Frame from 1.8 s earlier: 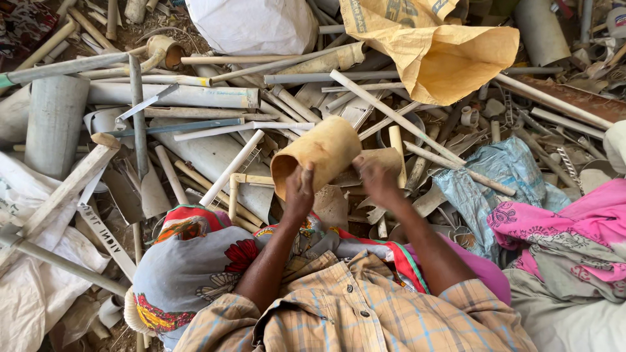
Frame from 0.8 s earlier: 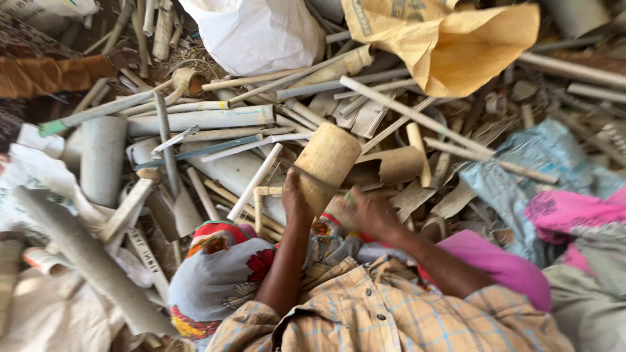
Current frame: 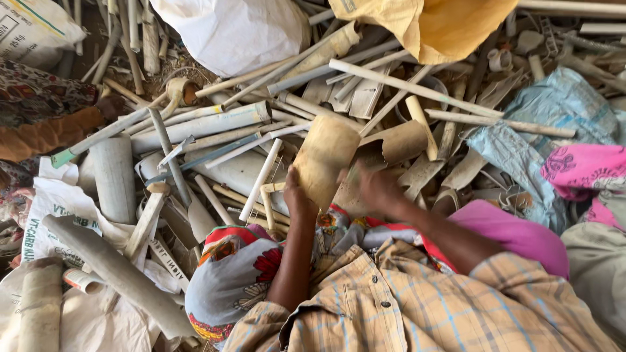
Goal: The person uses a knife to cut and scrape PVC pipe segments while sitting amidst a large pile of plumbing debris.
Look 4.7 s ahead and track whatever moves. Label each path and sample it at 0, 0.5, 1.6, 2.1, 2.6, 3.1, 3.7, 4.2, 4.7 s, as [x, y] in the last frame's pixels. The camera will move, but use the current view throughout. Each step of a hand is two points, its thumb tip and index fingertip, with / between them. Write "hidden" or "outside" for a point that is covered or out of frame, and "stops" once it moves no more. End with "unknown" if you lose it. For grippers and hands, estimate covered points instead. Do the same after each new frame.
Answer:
wide beige pipe segment: [324, 161] [326, 162] [324, 166] [325, 160] [323, 164] [294, 152] [214, 106] [195, 78] hidden
knife with green handle: [352, 168] [360, 149] [347, 168] [341, 185] [359, 149] [379, 109] [383, 111] [502, 104] [557, 133]
left hand: [291, 171]/[304, 164] [296, 168]/[308, 164] [289, 169]/[303, 162] [288, 171]/[300, 162] [290, 174]/[305, 165] [312, 179]/[316, 166] [221, 120]/[221, 113] [275, 155]/[270, 135] [331, 163]/[326, 157]
right hand: [342, 180]/[355, 168] [355, 159]/[372, 158] [345, 170]/[365, 170] [342, 192]/[355, 176] [363, 144]/[377, 151] [388, 118]/[384, 137] [393, 122]/[386, 141] [493, 98]/[479, 102] [589, 127]/[554, 130]

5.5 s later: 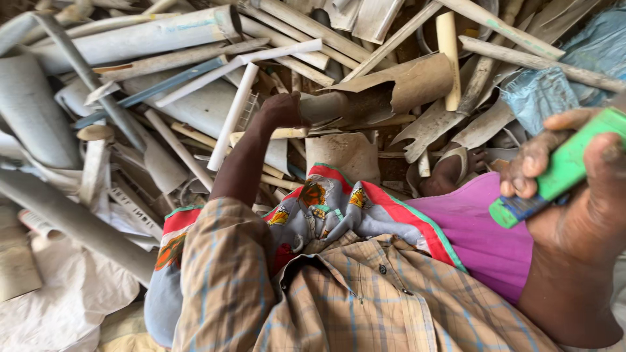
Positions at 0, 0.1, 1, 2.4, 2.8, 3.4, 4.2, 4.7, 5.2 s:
knife with green handle: [577, 156] [574, 157] [521, 145] [538, 142] [528, 138] [537, 147] [537, 149] [536, 156] [528, 151]
short clean white pipe: [233, 116] [233, 116] [225, 122] [248, 4] hidden hidden hidden hidden hidden
long thin white plastic strip: [240, 63] [240, 63] [240, 63] [240, 63] [240, 63] [240, 63] [247, 36] hidden hidden
left hand: [309, 128]/[297, 103] [308, 119]/[293, 119] [269, 93]/[266, 79] [249, 40]/[249, 21] unknown
right hand: [606, 160]/[556, 157] [589, 157]/[544, 154] [496, 165]/[477, 155] [562, 125]/[524, 128] [550, 132]/[512, 136] [567, 139]/[531, 140] [561, 143]/[524, 144] [558, 148]/[522, 147] [556, 147]/[515, 147]

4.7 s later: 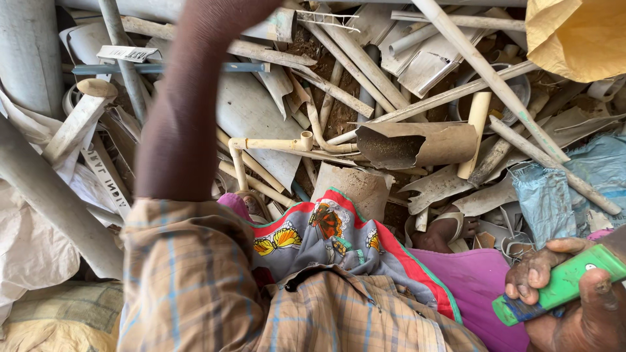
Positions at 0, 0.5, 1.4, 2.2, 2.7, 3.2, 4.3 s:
knife with green handle: [575, 277] [568, 269] [541, 198] [566, 157] [392, 202] [460, 134] [468, 179]
dirty off-white narrow pipe: hidden hidden [432, 48] [422, 210] [389, 148] [410, 149] [417, 159]
right hand: [604, 280]/[558, 260] [601, 278]/[552, 259] [521, 222]/[494, 203] [515, 155]/[504, 137] [401, 199]/[413, 187] [435, 169]/[439, 183] [452, 186]/[470, 181]

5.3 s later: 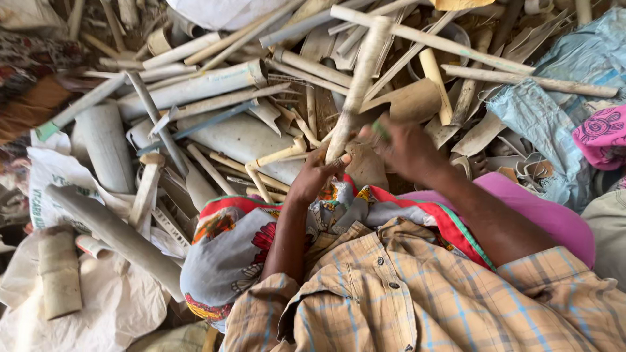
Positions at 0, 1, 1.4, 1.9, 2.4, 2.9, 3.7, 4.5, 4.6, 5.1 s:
knife with green handle: [374, 127] [331, 145] [336, 150] [329, 146] [415, 100] [439, 92] [433, 88] [420, 88] [370, 134] [386, 130]
dirty off-white narrow pipe: [358, 90] [340, 80] [338, 71] [351, 82] [350, 99] [355, 124] [366, 117] [365, 108] [361, 105] [356, 120]
left hand: [348, 160]/[348, 146] [331, 160]/[328, 127] [333, 160]/[332, 127] [336, 160]/[341, 137] [348, 154]/[342, 122] [358, 155]/[350, 125] [355, 159]/[349, 136] [355, 156]/[347, 132] [353, 155]/[344, 132] [352, 150]/[342, 127]
right hand: [367, 137]/[381, 128] [340, 162]/[357, 135] [350, 170]/[370, 154] [351, 161]/[366, 142] [410, 108]/[425, 95] [419, 92]/[442, 94] [423, 96]/[438, 80] [411, 102]/[433, 87] [388, 144]/[402, 118] [391, 142]/[402, 118]

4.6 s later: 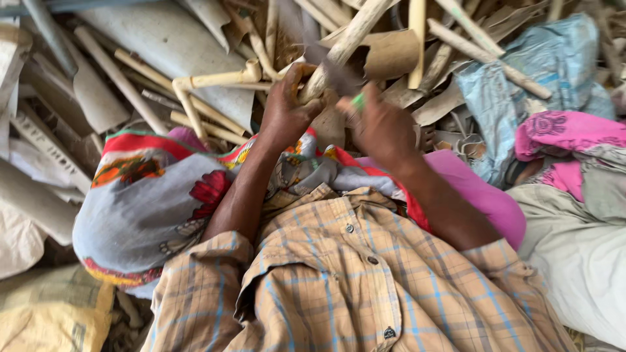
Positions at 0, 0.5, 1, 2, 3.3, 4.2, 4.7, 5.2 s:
knife with green handle: [342, 83] [358, 83] [423, 43] [318, 84] [322, 76] [367, 90] [331, 95] [308, 82]
dirty off-white narrow pipe: [347, 44] [337, 61] [340, 66] [343, 46] [356, 30] [356, 39] [337, 34] [324, 34]
left hand: [323, 103]/[319, 73] [323, 98]/[317, 65] [328, 105]/[321, 68] [319, 109]/[317, 81] [319, 102]/[319, 92] [335, 125]/[329, 90] [325, 118]/[313, 93] [311, 120]/[314, 103]
right hand: [360, 99]/[381, 73] [360, 98]/[379, 73] [403, 39]/[423, 39] [349, 106]/[365, 87] [342, 100]/[364, 94] [376, 101]/[390, 66] [348, 109]/[362, 89] [328, 112]/[344, 103]

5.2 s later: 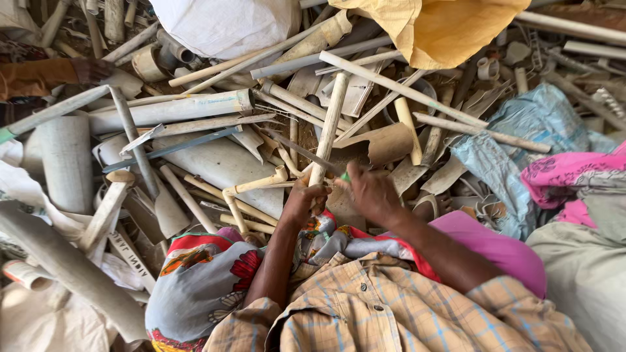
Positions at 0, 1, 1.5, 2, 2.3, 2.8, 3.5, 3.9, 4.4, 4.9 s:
knife with green handle: [323, 164] [395, 94] [364, 144] [330, 156] [361, 152] [347, 172] [384, 104] [383, 102] [379, 139] [319, 169]
dirty off-white narrow pipe: [329, 130] [356, 151] [356, 159] [335, 133] [334, 137] [340, 131] [350, 143] [348, 146] [348, 134] [335, 123]
left hand: [327, 191]/[328, 179] [338, 210]/[343, 199] [342, 211]/[345, 201] [329, 195]/[329, 187] [331, 201]/[334, 188] [324, 190]/[317, 172] [330, 194]/[325, 173] [332, 198]/[331, 179] [323, 186]/[316, 163] [326, 182]/[323, 171]
right hand: [341, 184]/[354, 175] [396, 135]/[404, 125] [364, 149]/[377, 139] [348, 174]/[362, 168] [363, 158]/[373, 143] [347, 186]/[355, 178] [388, 132]/[401, 134] [386, 131]/[401, 131] [377, 142]/[393, 123] [343, 184]/[357, 166]

